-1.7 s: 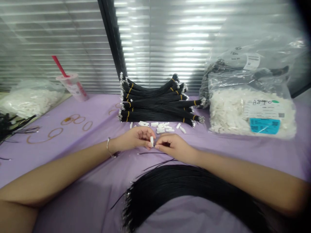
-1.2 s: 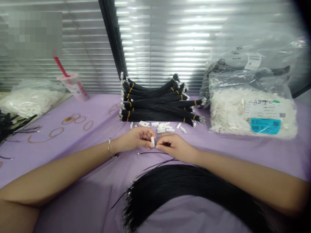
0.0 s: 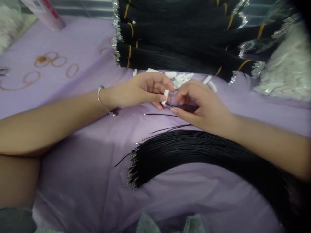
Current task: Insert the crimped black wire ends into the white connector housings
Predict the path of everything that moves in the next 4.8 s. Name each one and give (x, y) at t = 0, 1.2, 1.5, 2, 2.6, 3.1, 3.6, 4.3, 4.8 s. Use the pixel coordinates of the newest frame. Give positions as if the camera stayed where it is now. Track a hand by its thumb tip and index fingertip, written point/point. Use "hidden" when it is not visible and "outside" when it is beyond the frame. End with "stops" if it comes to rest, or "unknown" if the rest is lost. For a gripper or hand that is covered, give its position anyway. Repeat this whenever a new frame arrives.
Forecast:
white connector housing: (166, 97) (162, 99) (161, 99) (162, 99) (163, 97) (164, 97) (164, 98) (163, 102) (170, 90)
small bunch of crimped black wires: (184, 107) (181, 109) (181, 109) (176, 108) (176, 107) (176, 107) (176, 108) (177, 110) (183, 97)
left hand: (170, 101)/(175, 93) (166, 103)/(167, 99) (165, 103)/(165, 99) (165, 103)/(166, 99) (167, 102)/(167, 97) (168, 102)/(167, 96) (169, 103)/(167, 96) (168, 107)/(166, 97) (173, 101)/(173, 89)
right hand: (174, 112)/(174, 105) (185, 101)/(193, 106) (190, 96)/(196, 102) (176, 103)/(174, 105) (178, 104)/(183, 111) (178, 103)/(179, 109) (174, 105)/(173, 109) (170, 108)/(167, 110) (168, 101)/(169, 102)

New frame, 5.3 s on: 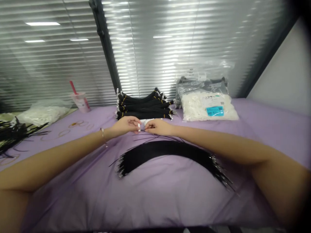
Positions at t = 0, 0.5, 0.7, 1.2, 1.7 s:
white connector housing: (139, 127) (142, 137) (142, 132) stops
small bunch of crimped black wires: (146, 131) (150, 138) (149, 133) stops
left hand: (143, 130)/(142, 125) (145, 136)/(145, 130) stops
right hand: (146, 132)/(146, 133) (147, 139)/(146, 138) stops

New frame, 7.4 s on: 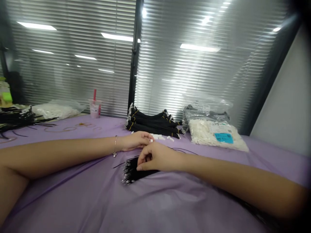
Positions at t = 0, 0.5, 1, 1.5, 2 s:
right hand: (138, 171)/(139, 169) (138, 171)/(140, 169) (136, 171)/(139, 169) (138, 161)/(141, 162) (147, 142)/(150, 146)

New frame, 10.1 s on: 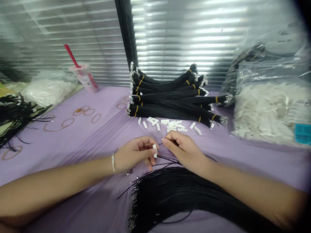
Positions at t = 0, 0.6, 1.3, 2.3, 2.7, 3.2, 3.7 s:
small bunch of crimped black wires: (170, 159) (169, 160) (168, 148) (168, 157) (168, 159) (167, 153) (167, 156)
left hand: (160, 151)/(157, 151) (159, 153)/(157, 152) (157, 147)/(155, 144) (158, 149)/(156, 146) (159, 151)/(155, 149) (157, 146)/(154, 144) (158, 149)/(155, 145)
right hand: (162, 140)/(168, 148) (161, 144)/(167, 150) (155, 172)/(154, 171) (164, 142)/(169, 148) (161, 144)/(167, 151) (160, 164)/(158, 165) (167, 146)/(167, 149)

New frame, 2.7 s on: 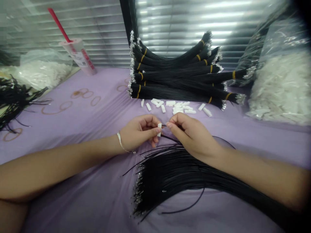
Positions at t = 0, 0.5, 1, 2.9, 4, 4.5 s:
small bunch of crimped black wires: (174, 138) (174, 132) (174, 136) (201, 138) hidden hidden
right hand: (167, 124)/(174, 131) (165, 145)/(164, 145) (174, 125)/(174, 128) unknown

